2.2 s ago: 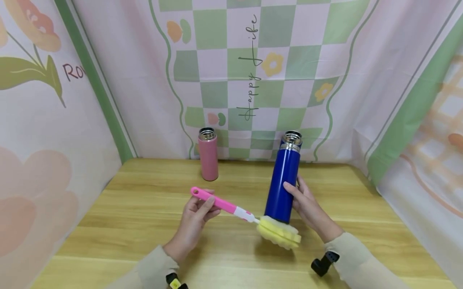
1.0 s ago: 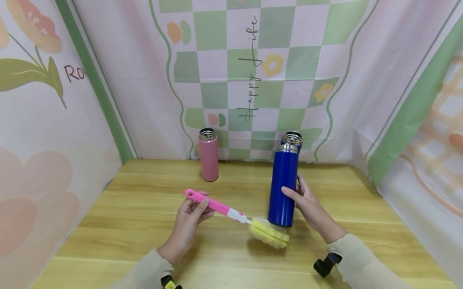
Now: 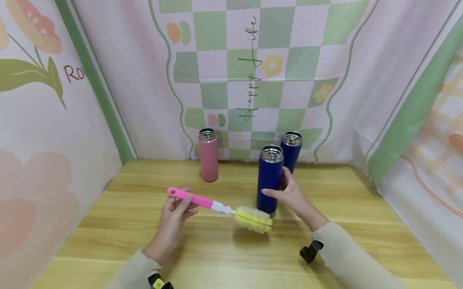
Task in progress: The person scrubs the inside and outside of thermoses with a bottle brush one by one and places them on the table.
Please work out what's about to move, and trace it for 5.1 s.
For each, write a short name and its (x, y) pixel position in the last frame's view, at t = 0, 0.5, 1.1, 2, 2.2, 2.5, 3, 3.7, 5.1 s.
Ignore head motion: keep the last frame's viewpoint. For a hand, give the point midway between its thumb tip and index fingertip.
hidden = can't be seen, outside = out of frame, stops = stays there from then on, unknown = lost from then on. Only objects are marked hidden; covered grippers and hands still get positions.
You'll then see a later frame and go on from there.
pink-handled bottle brush with yellow sponge: (221, 208) (211, 205) (204, 202) (202, 202) (202, 202) (201, 202) (197, 200) (194, 199) (176, 200)
blue thermos: (270, 179) (263, 165) (253, 159) (250, 156) stops
left hand: (201, 192) (191, 189) (184, 187) (181, 186) (183, 187) (181, 187) (177, 186) (173, 186) (155, 185)
right hand: (280, 176) (272, 164) (264, 157) (261, 155) (261, 155) (261, 155) (263, 157) (264, 155) (224, 153)

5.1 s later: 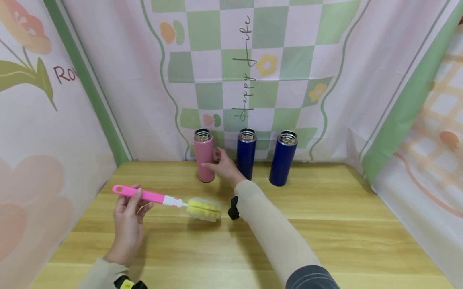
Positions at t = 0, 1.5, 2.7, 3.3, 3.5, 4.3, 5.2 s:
pink-handled bottle brush with yellow sponge: (171, 201) (170, 200) (168, 184) (175, 178) (177, 178) (183, 179) (198, 186)
pink thermos: (205, 156) (217, 168) (243, 179) (251, 187) (254, 188) (254, 191) (252, 194)
left hand: (150, 187) (147, 185) (140, 172) (147, 168) (150, 168) (157, 167) (176, 174)
right hand: (220, 154) (225, 161) (253, 182) (259, 187) (260, 189) (259, 191) (259, 195)

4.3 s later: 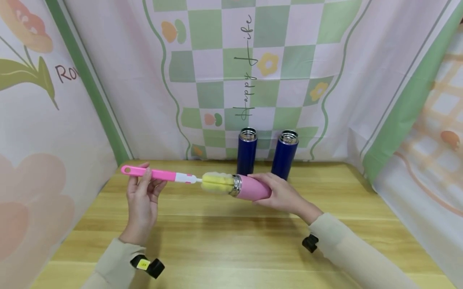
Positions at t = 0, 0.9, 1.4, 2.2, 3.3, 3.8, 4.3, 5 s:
pink-handled bottle brush with yellow sponge: (184, 178) (200, 185) (206, 186) (228, 194) (212, 190) (206, 188) (204, 187) (201, 189)
pink thermos: (255, 189) (253, 193) (253, 193) (243, 197) (249, 198) (254, 198) (257, 196) (253, 197)
left hand: (159, 166) (177, 173) (183, 177) (211, 185) (191, 178) (182, 175) (180, 174) (177, 178)
right hand: (261, 190) (260, 194) (260, 194) (251, 197) (258, 199) (263, 198) (265, 197) (262, 198)

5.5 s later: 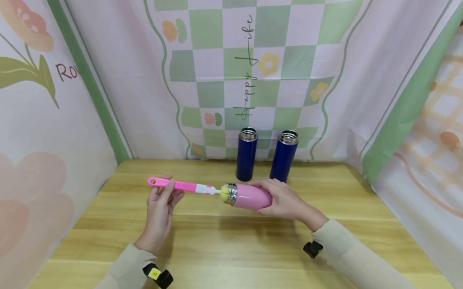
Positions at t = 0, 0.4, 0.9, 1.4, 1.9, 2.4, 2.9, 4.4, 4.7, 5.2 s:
pink-handled bottle brush with yellow sponge: (205, 189) (209, 191) (223, 197) (224, 196) (214, 192) (213, 190) (211, 187) (197, 184) (205, 183) (203, 178)
pink thermos: (252, 197) (250, 199) (242, 202) (243, 201) (247, 202) (253, 202) (263, 201) (274, 200) (271, 202) (270, 203)
left hand: (182, 179) (187, 180) (203, 186) (203, 184) (193, 179) (190, 173) (187, 172) (170, 171) (177, 171) (177, 171)
right hand: (262, 198) (259, 200) (251, 202) (253, 202) (256, 203) (262, 203) (271, 203) (284, 202) (280, 203) (279, 204)

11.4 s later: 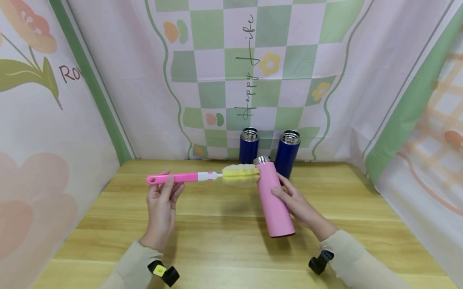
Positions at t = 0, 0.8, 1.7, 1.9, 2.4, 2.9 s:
pink-handled bottle brush with yellow sponge: (207, 176) (217, 194) (217, 203) (216, 199) (212, 186) (206, 171)
left hand: (180, 174) (193, 183) (194, 187) (193, 185) (187, 175) (180, 168)
right hand: (284, 180) (289, 172) (287, 175) (288, 175) (287, 178) (286, 180)

